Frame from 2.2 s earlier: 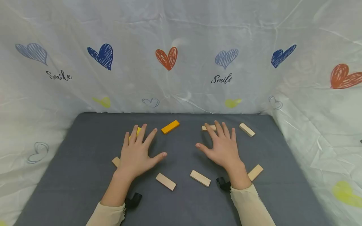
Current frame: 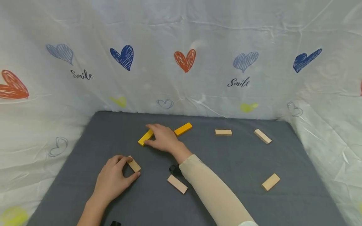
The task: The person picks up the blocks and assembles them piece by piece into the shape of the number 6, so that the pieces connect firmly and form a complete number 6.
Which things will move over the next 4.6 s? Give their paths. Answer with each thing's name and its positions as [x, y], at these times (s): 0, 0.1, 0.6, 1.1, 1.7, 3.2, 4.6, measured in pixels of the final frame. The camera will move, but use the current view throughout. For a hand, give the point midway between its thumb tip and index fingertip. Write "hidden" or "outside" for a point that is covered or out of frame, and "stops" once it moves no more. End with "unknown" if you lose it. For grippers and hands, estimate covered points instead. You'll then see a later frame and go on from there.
plain wooden block: [134, 164] [134, 164] [134, 164] [134, 164] [137, 163] [168, 159] [169, 158]
yellow block: [147, 137] [146, 137] [146, 137] [145, 138] [149, 137] [178, 140] [176, 140]
left hand: [135, 168] [134, 168] [134, 168] [135, 167] [137, 167] [167, 162] [168, 163]
right hand: [144, 134] [143, 135] [143, 135] [140, 136] [144, 135] [174, 137] [172, 139]

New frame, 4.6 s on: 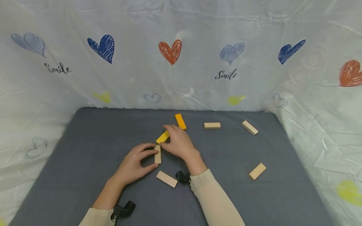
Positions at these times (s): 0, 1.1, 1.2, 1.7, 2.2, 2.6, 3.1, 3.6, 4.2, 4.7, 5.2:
right hand: [160, 135] [177, 128] [178, 128] [177, 129] [177, 127] [177, 126] [178, 126] [179, 123] [176, 121] stops

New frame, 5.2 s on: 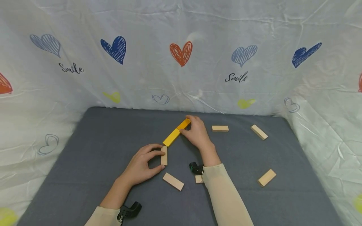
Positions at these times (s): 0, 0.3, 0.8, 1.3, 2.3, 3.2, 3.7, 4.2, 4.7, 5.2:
right hand: [182, 123] [183, 123] [185, 123] [186, 123] [206, 124] [217, 126] stops

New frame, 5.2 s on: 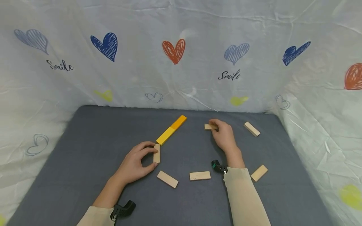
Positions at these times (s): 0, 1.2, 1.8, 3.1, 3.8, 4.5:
plain wooden block: [212, 127] [195, 129] [185, 132] [169, 143] stops
right hand: [209, 125] [192, 128] [181, 130] [165, 141] stops

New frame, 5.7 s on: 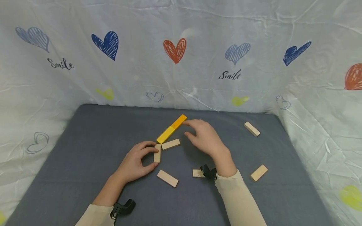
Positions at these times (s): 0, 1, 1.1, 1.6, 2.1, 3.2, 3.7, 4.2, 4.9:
plain wooden block: [252, 129] [252, 129] [252, 129] [252, 129] [252, 129] [252, 129] [252, 129] [250, 129] [243, 128]
right hand: [183, 129] [215, 118] [219, 117] [236, 118] [248, 121] [253, 127] [254, 127] [252, 127] [245, 125]

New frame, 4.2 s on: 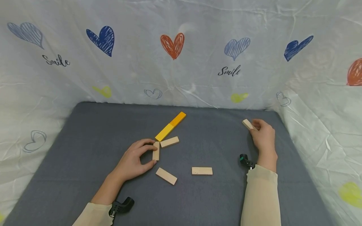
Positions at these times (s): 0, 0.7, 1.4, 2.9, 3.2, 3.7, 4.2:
plain wooden block: [250, 126] [243, 125] [235, 121] [214, 129] [208, 132] [201, 134] [197, 137]
right hand: [252, 124] [245, 122] [236, 119] [214, 127] [208, 130] [201, 133] [197, 136]

